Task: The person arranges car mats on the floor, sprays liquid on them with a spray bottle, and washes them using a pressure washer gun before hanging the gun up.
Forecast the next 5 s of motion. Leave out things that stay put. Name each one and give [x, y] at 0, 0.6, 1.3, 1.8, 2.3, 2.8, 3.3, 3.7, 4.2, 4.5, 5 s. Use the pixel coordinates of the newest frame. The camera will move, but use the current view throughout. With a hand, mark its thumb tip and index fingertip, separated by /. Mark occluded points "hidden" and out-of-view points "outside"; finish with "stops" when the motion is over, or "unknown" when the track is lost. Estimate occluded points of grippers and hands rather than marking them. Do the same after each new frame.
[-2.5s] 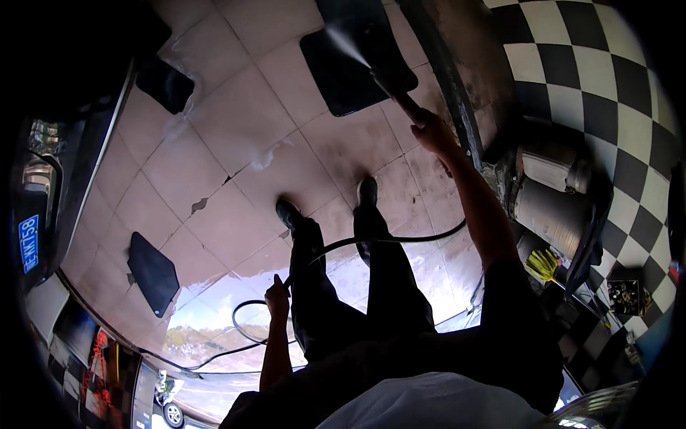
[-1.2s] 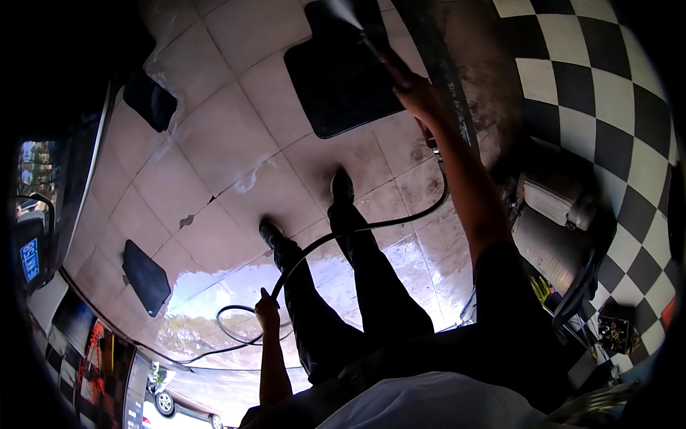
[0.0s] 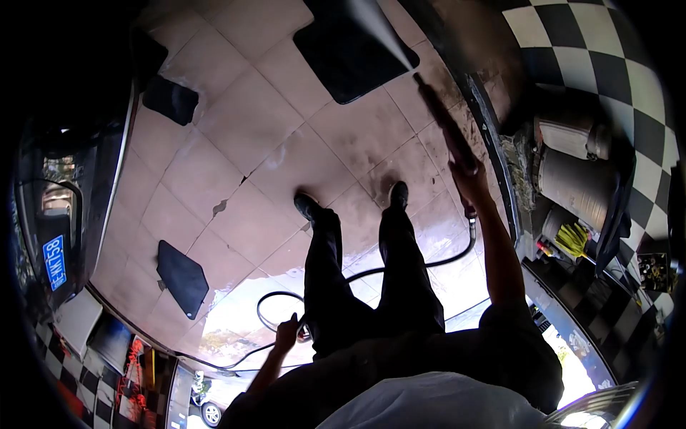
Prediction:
maroon pressure washer gun: [459, 148] [451, 158] [429, 140] [428, 156] [426, 172] [409, 162] [436, 184] [447, 180] [430, 179] [418, 184] [428, 176]
black pressure hose: [370, 271] [408, 204] [412, 222] [405, 224] [399, 227] [378, 223] [392, 230] [396, 211] [396, 212] [400, 215] [405, 217]
large black contoured car mat: [352, 48] [344, 71] [394, 3] [362, 39] [338, 70] [338, 70] [338, 70] [338, 70] [340, 68] [346, 59] [351, 67]
left hand: [297, 322]/[295, 317] [337, 92]/[332, 99] outside unknown
right hand: [450, 165]/[457, 150] [442, 168]/[440, 169] [427, 145]/[429, 133] unknown

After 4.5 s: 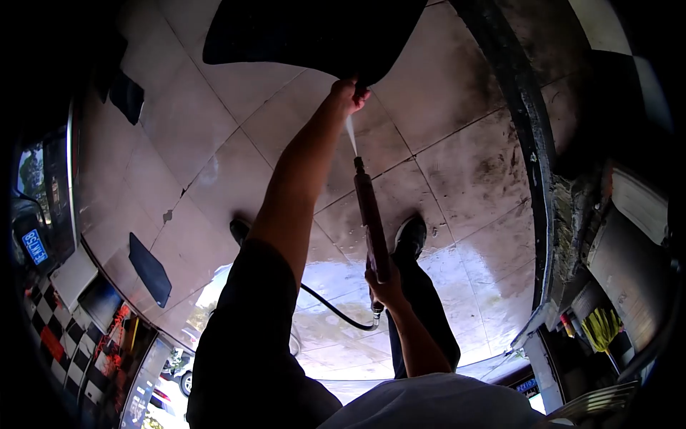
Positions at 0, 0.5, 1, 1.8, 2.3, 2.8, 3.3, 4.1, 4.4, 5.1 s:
maroon pressure washer gun: [378, 255] [410, 239] [370, 246] [303, 176] [103, 208] [81, 72] [180, 14] [96, 64] [58, 77] hidden
black pressure hose: [327, 305] [343, 303] [312, 307] [220, 330] [202, 346] [107, 236] [142, 117] [96, 227] [97, 240] [157, 212]
large black contoured car mat: [316, 32] [334, 46] [333, 37] [87, 283] [120, 336] [156, 278] stops
small narrow black car mat: [126, 97] [126, 97] [126, 97] [126, 97] [126, 97] [126, 97] [130, 91] [158, 32] stops
left hand: [355, 75]/[359, 83] [364, 94]/[368, 103] [362, 79]/[365, 87] [79, 344]/[78, 339] [114, 334]/[121, 332] [114, 159]/[126, 163] [140, 98]/[144, 101] [207, 206]/[242, 205] [141, 226]/[138, 215] [145, 166]/[147, 168]
right hand: [368, 271]/[376, 258] [392, 261]/[397, 255] [361, 261]/[367, 237] [283, 226]/[309, 176] [123, 251]/[122, 201] [82, 110]/[92, 101] [167, 49]/[173, 43] [94, 84]/[100, 79] [60, 94]/[64, 87] unknown

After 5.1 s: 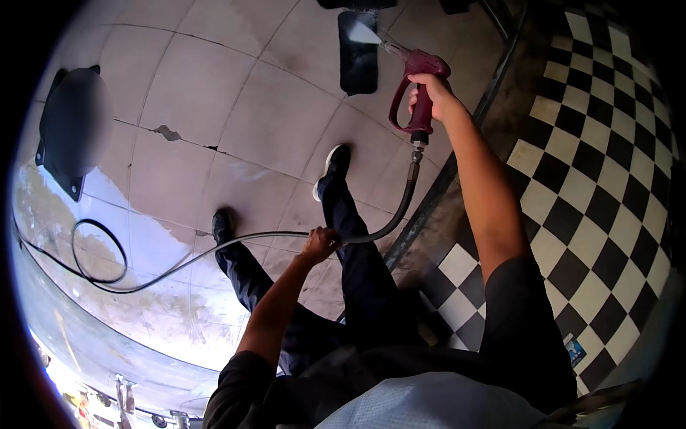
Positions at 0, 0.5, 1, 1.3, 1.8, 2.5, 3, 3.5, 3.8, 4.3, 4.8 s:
maroon pressure washer gun: [426, 69] [441, 88] [419, 119] [426, 139] [440, 142] [433, 147] [416, 147] [412, 152] [457, 155] [467, 151] [423, 146]
black pressure hose: [289, 234] [262, 276] [226, 332] [224, 341] [227, 345] [377, 227] [404, 194] [392, 205] [407, 204] [362, 269] [360, 287]
small narrow black car mat: [358, 54] [358, 54] [358, 54] [358, 54] [358, 54] [358, 54] [363, 52] [364, 54] [400, 80] [384, 113] [377, 123]
left hand: [340, 243]/[335, 239] [316, 277]/[307, 276] [281, 324]/[269, 325] [281, 332]/[267, 333] [280, 340]/[269, 337] [348, 127]/[342, 117] [351, 88]/[352, 84] [357, 97]/[356, 91] [387, 120]/[385, 118] [369, 157]/[371, 150] [380, 158]/[379, 155]
right hand: [409, 78]/[412, 82] [427, 88]/[427, 93] [403, 121]/[404, 124] [409, 139]/[410, 143] [423, 145]/[421, 150] [427, 150]/[421, 152] [413, 150]/[411, 153] [408, 157]/[405, 157] [449, 157]/[443, 159] [451, 159]/[452, 161] [414, 166]/[416, 168]

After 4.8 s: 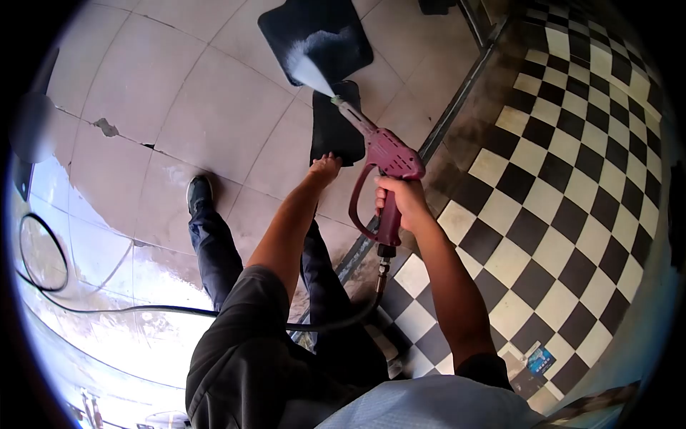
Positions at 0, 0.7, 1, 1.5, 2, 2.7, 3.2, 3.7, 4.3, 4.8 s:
maroon pressure washer gun: [392, 157] [413, 162] [390, 152] [408, 154] [399, 147] [398, 136] [419, 164] [411, 134] [412, 121] [425, 146]
black pressure hose: [311, 327] [339, 299] [347, 295] [332, 301] [330, 303] [328, 302] [319, 308] [328, 299] [319, 296] [312, 303]
small narrow black car mat: [337, 125] [338, 123] [342, 122] [342, 124] [338, 123] [325, 131] [326, 130] [328, 130] [317, 132] [318, 131]
left hand: [336, 165]/[336, 162] [336, 168]/[336, 165] [343, 169]/[344, 165] [342, 171]/[342, 165] [339, 173]/[339, 169] [331, 184]/[329, 173] [323, 183]/[324, 177] [327, 181]/[326, 177] [317, 186]/[317, 183] [309, 187]/[311, 182]
right hand: [380, 180]/[382, 183] [397, 174]/[400, 179] [379, 169]/[384, 174] [395, 167]/[396, 173] [389, 161]/[391, 168] [381, 150]/[383, 157] [405, 170]/[404, 174] [396, 144]/[397, 152] [394, 129]/[394, 137] [409, 152]/[408, 156]

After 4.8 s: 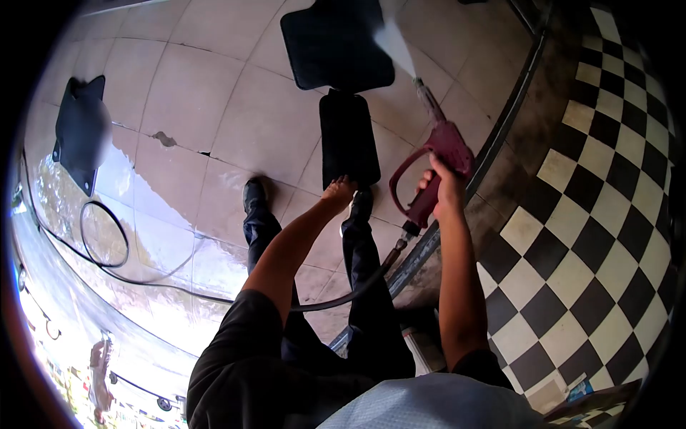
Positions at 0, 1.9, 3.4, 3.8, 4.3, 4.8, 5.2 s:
maroon pressure washer gun: [450, 148] [466, 249] [430, 253] [438, 244] [459, 260] [469, 257] [485, 252]
black pressure hose: [319, 306] [304, 338] [308, 336] [329, 343] [328, 338] [234, 309] [189, 311]
small narrow black car mat: [348, 137] hidden [335, 136] [338, 138] [332, 136] [305, 166] hidden
black notched square car mat: [338, 45] [578, 206] [406, 122] [406, 122] [406, 122] [403, 156] hidden
right hand: [432, 155]/[433, 160] [458, 253]/[456, 254] [414, 261]/[415, 265] [420, 256]/[419, 259] [440, 266]/[439, 268] [451, 259]/[446, 258] [465, 254]/[456, 253]

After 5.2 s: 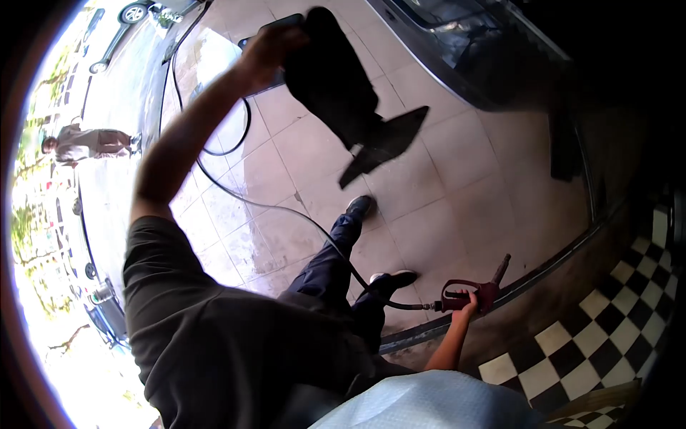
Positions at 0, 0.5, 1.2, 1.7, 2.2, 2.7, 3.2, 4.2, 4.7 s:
maroon pressure washer gun: [483, 297] [495, 292] [500, 270] [487, 200] [471, 170] [470, 177] [500, 216] [501, 304] [494, 279]
black pressure hose: [295, 212] [279, 214] [348, 266] [432, 215] [468, 156] [466, 159] [481, 216] [359, 255] [360, 264]
small narrow black car mat: [330, 77] [191, 8] hidden hidden hidden hidden hidden hidden hidden
black notched square car mat: [384, 145] [208, 20] [278, 48] stops
black notched square car mat: [565, 148] [565, 148] [565, 148] [565, 148] [565, 148] [549, 174] [500, 239] stops
left hand: [286, 31]/[301, 34] outside [461, 302]/[457, 294] [479, 226]/[473, 223] [474, 187]/[472, 183] [472, 193]/[471, 189] [493, 235]/[491, 231] [371, 296]/[365, 286] [369, 300]/[361, 290]
right hand: [472, 291]/[468, 290] [480, 285]/[478, 284] [484, 262]/[481, 261] [541, 244]/[539, 246] [548, 179]/[548, 181] [546, 187]/[546, 190] [513, 256]/[522, 244] [495, 301]/[492, 306] [486, 279]/[485, 283]

